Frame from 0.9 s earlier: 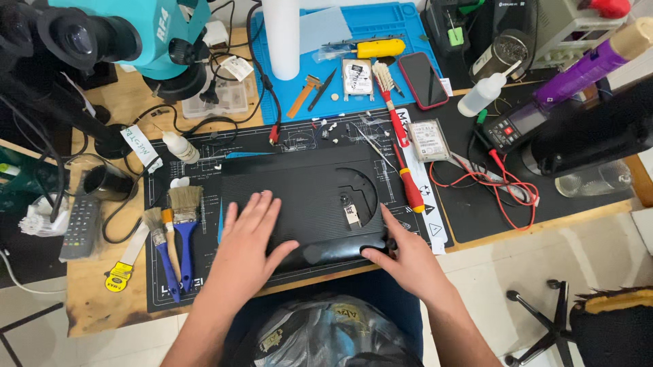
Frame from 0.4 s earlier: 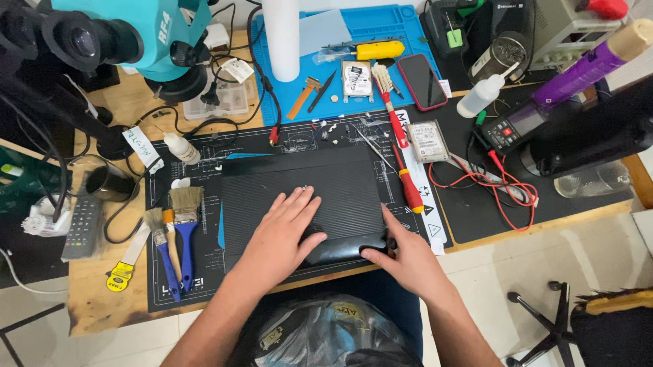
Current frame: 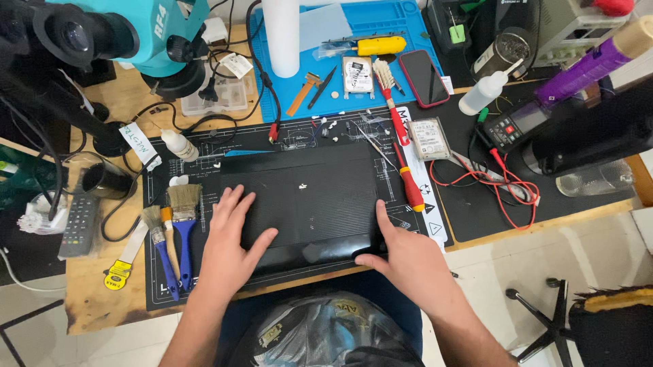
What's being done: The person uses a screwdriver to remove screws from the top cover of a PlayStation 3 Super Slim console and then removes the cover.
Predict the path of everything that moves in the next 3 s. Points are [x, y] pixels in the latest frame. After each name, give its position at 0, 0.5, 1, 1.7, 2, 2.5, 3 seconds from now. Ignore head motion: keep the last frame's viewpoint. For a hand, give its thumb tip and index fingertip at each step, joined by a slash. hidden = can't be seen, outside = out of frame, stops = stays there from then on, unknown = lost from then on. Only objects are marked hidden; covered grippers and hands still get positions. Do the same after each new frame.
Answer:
ribbed black sliding disc cover: [299, 206] [265, 208] stops
small black brush with white tip: hidden hidden [459, 228] [390, 198] hidden hidden hidden
left hand: [272, 231]/[253, 196] [271, 233]/[244, 193] [292, 237]/[283, 205] [327, 252]/[317, 223] [327, 252]/[317, 224] [252, 227]/[216, 190] [258, 229]/[218, 194]
right hand: [355, 259]/[376, 203] [319, 274]/[326, 216] [481, 220]/[448, 211] [389, 211]/[385, 188] [387, 212]/[379, 197] [363, 246]/[383, 206] [362, 234]/[383, 195]

